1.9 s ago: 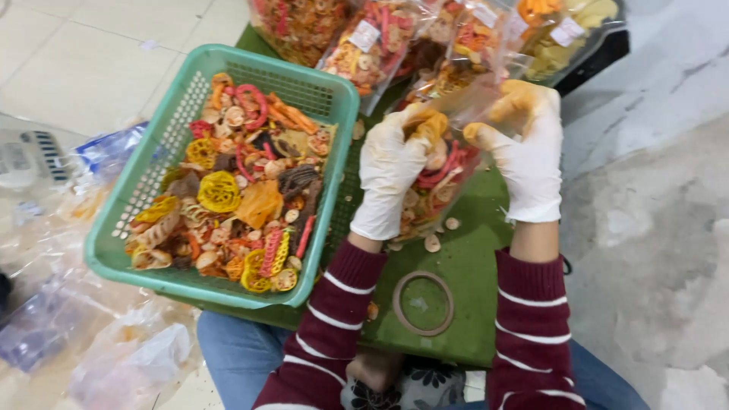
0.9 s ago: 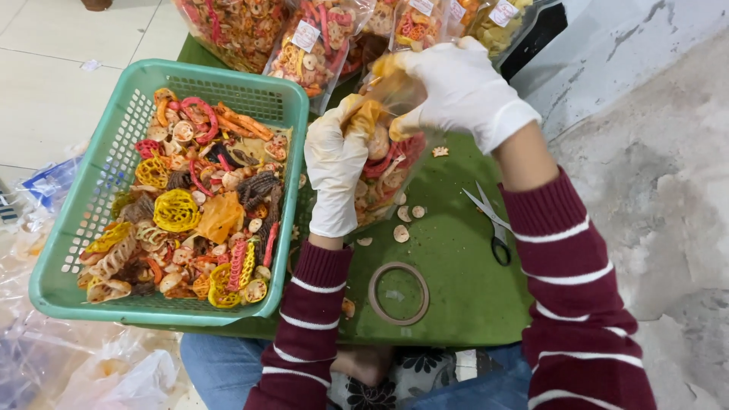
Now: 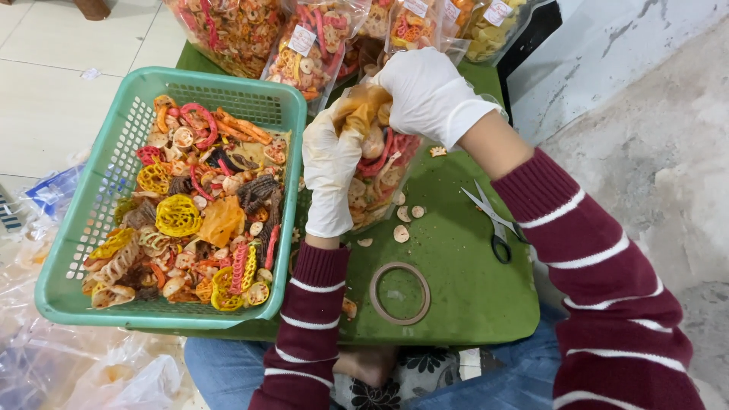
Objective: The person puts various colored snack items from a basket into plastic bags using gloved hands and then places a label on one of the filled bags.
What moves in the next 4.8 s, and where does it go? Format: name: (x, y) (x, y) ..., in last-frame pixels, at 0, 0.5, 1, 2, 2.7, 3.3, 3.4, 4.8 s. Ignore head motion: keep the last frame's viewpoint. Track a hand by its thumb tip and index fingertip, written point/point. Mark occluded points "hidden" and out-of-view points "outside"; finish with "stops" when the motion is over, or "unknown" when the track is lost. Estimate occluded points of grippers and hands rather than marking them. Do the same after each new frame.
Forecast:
left hand: (355, 119)/(359, 100) (358, 118)/(363, 101) (368, 118)/(373, 103) (363, 112)/(362, 102) (362, 106)/(356, 99) (369, 105)/(361, 97) (371, 107)/(364, 98) (358, 118)/(366, 108)
right hand: (405, 108)/(402, 102) (391, 118)/(377, 77) (463, 62)/outside (402, 124)/(392, 96) (391, 109)/(397, 100) (376, 113)/(384, 100) (375, 114)/(385, 100) (389, 131)/(399, 61)

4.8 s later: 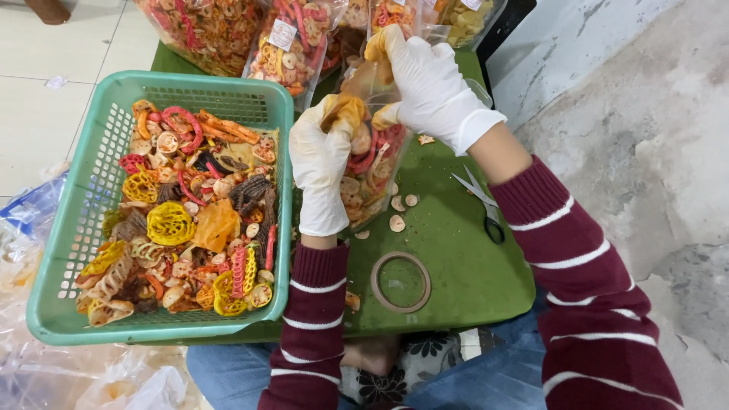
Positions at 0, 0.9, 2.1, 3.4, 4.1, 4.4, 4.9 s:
clear zip bag of mixed colorful snacks: (368, 157) (361, 166) (352, 160) (353, 158) (369, 172) stops
left hand: (348, 111)/(355, 101) (348, 108)/(339, 102) (331, 106)/(322, 97) (330, 101)/(319, 96) (368, 117)/(352, 111) (373, 117)/(359, 110) (363, 116)/(355, 111)
right hand: (379, 123)/(386, 51) (356, 129)/(364, 106) (368, 106)/(371, 98) (373, 104)/(374, 100) (394, 116)/(392, 111) (375, 126)/(381, 110) (375, 120)/(385, 107)

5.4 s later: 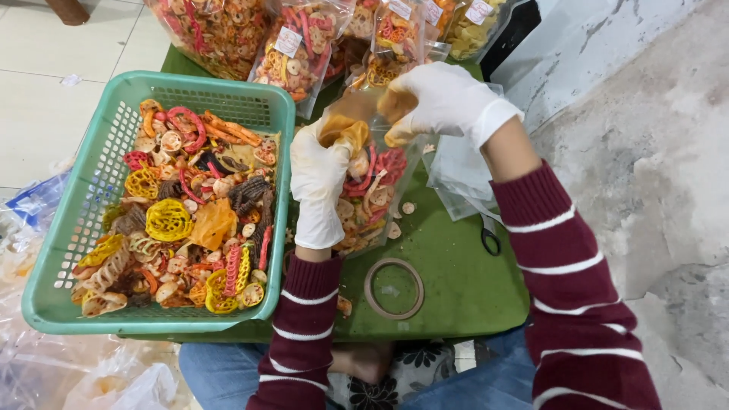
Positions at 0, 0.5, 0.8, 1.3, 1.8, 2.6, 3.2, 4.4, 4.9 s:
clear zip bag of mixed colorful snacks: (370, 177) (364, 172) (365, 175) (364, 177) (365, 179) (357, 172) (360, 174) (354, 175) (364, 182)
left hand: (350, 136)/(354, 121) (342, 140)/(349, 119) (341, 134)/(345, 116) (341, 136)/(343, 114) (350, 128)/(352, 122) (350, 123)/(345, 122) (354, 123)/(347, 116) (354, 130)/(340, 114) (350, 125)/(346, 115)
right hand: (393, 139)/(385, 114) (384, 128)/(367, 110) (379, 128)/(365, 126) (380, 121)/(363, 124) (400, 125)/(381, 132) (384, 128)/(380, 115) (368, 136)/(366, 123) (362, 131)/(366, 119) (380, 130)/(379, 120)

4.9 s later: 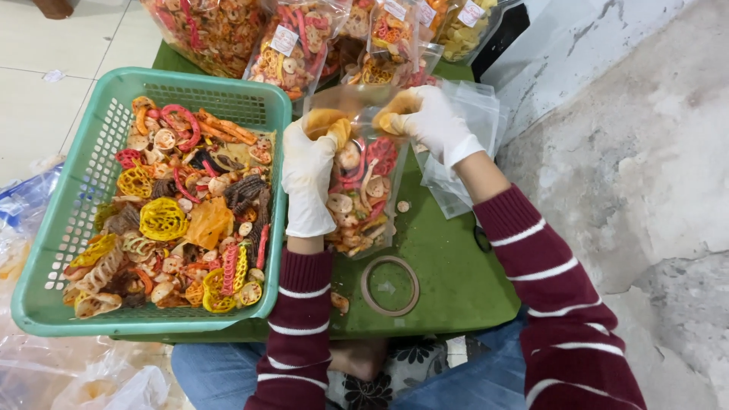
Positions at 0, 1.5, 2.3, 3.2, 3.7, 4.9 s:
stack of empty clear plastic bags: (469, 131) (491, 129) (486, 219) stops
small white paper label: hidden hidden hidden (457, 114) (458, 110) (371, 172)
left hand: (347, 122)/(344, 112) (353, 123)/(343, 116) (353, 125)/(346, 119) (346, 123)/(342, 117) (344, 122)/(343, 117) (331, 127)/(316, 120)
right hand: (378, 127)/(377, 117) (498, 131)/(523, 101) (471, 111)/(470, 96) (452, 113)/(457, 100) (458, 105)/(462, 95) (379, 172)/(386, 162)

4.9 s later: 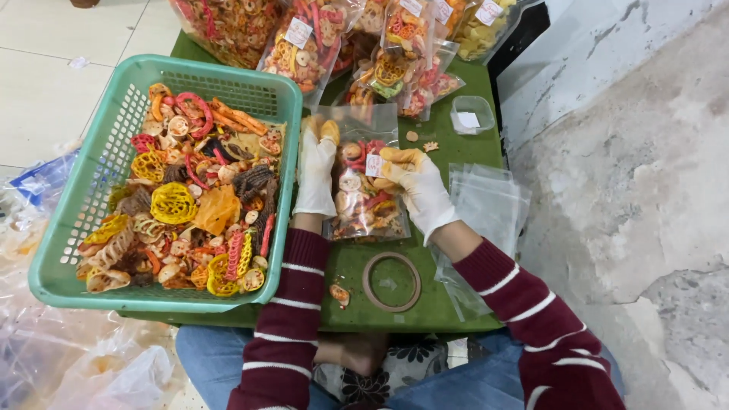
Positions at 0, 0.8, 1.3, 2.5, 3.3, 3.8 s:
small white paper label: (375, 165) (383, 167) (371, 170) (357, 169) (353, 166) (353, 172)
left hand: (338, 120)/(325, 112) (370, 162)/(367, 160) (361, 170)/(328, 135) (358, 164)/(320, 131) (357, 167)/(334, 137) (330, 167)/(318, 139)
right hand: (382, 165)/(390, 156) (385, 155)/(388, 147) (378, 165)/(386, 168) (368, 189)/(388, 155) (356, 192)/(354, 166) (371, 185)/(359, 164)

